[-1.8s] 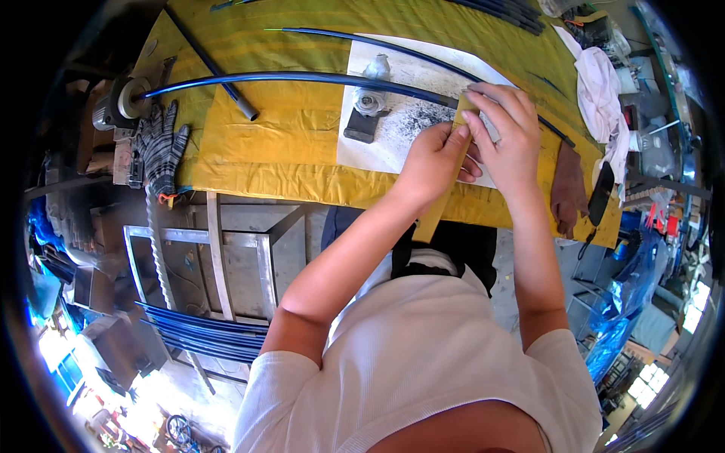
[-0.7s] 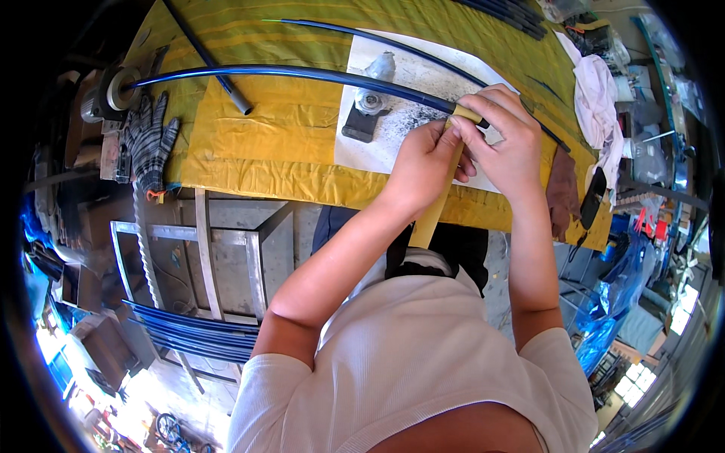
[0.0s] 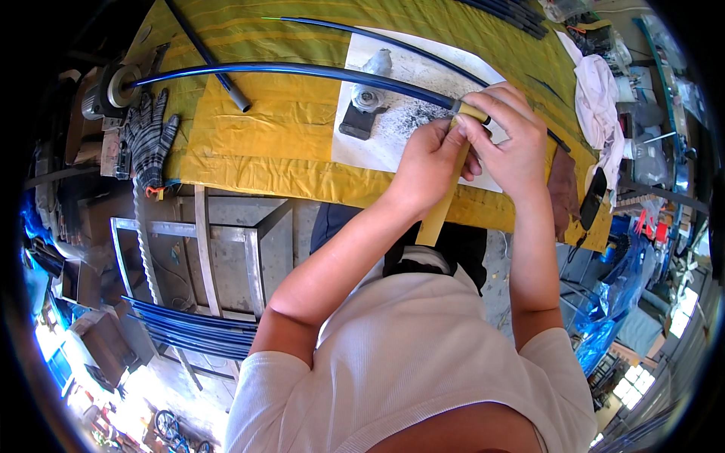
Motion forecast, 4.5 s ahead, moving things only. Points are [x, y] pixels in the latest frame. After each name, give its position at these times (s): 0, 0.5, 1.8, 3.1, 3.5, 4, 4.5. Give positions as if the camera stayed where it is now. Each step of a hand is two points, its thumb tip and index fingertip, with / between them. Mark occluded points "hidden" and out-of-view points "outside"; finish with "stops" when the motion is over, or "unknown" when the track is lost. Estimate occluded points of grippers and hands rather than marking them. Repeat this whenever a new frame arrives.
yellow sandpaper strip: [449, 187] [464, 190] [453, 181] [447, 177] [453, 181] [470, 191] [447, 180]
left hand: [465, 123]/[477, 144] [484, 129]/[495, 150] [465, 119]/[483, 137] [460, 113]/[477, 134] [469, 119]/[484, 139] [490, 130]/[500, 151] [462, 115]/[479, 133]
right hand: [466, 119]/[473, 101] [484, 125]/[490, 106] [465, 117]/[469, 96] [459, 112]/[464, 93] [469, 116]/[475, 98] [490, 125]/[496, 108] [459, 114]/[464, 95]

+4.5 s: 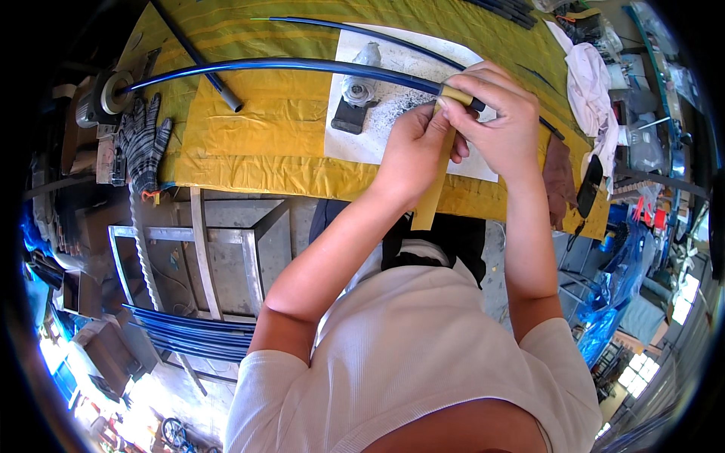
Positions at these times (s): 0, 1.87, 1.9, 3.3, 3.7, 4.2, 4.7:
left hand: [452, 104]/[470, 122] [448, 108]/[463, 129] [445, 108]/[460, 129] [445, 105]/[456, 128] [445, 107]/[456, 128] [465, 113]/[474, 136] [459, 110]/[469, 131]
right hand: [449, 103]/[452, 84] [443, 106]/[449, 88] [441, 105]/[446, 87] [439, 102]/[445, 84] [440, 103]/[445, 85] [462, 109]/[468, 92] [457, 105]/[462, 90]

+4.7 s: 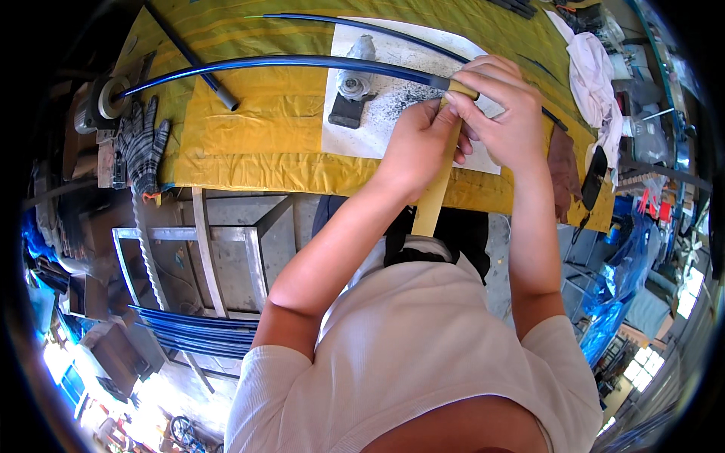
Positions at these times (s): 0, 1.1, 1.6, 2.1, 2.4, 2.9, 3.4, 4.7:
yellow sandpaper strip: [443, 170] [452, 171] [441, 161] [432, 159] [442, 163] [454, 165] [431, 156] [424, 157]
left hand: [458, 101]/[469, 123] [466, 105]/[478, 128] [451, 99]/[463, 121] [437, 94]/[451, 115] [450, 98]/[463, 121] [466, 103]/[478, 125] [443, 91]/[457, 116] [431, 98]/[444, 117]
right hand: [456, 97]/[461, 81] [463, 99]/[469, 83] [452, 93]/[456, 77] [436, 88]/[440, 75] [450, 93]/[453, 79] [465, 98]/[471, 83] [440, 84]/[442, 68] [429, 92]/[434, 72]

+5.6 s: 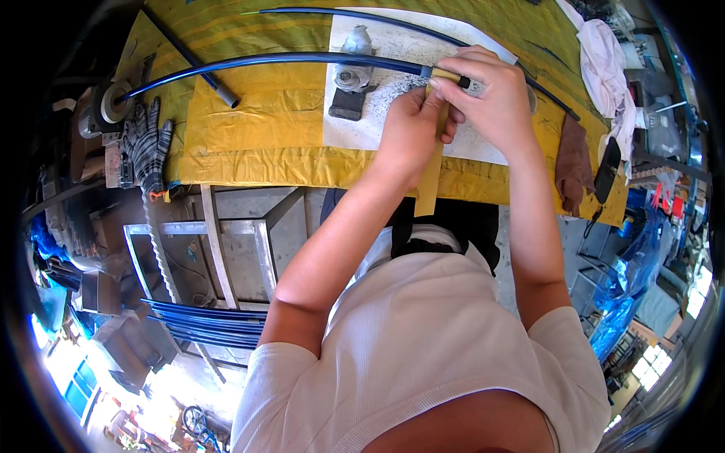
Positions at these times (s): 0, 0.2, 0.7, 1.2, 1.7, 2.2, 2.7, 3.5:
yellow sandpaper strip: [436, 151] [451, 156] [438, 149] [431, 146] [437, 149] [446, 150] [432, 147] [479, 161]
left hand: [442, 88]/[455, 106] [459, 94]/[471, 112] [439, 89]/[455, 108] [430, 86]/[446, 103] [442, 90]/[454, 105] [452, 92]/[463, 107] [433, 85]/[446, 99] [485, 99]/[494, 113]
right hand: [442, 83]/[446, 62] [457, 90]/[461, 69] [442, 83]/[443, 65] [432, 78]/[432, 63] [441, 82]/[443, 64] [449, 87]/[453, 68] [431, 78]/[434, 61] [481, 85]/[480, 68]

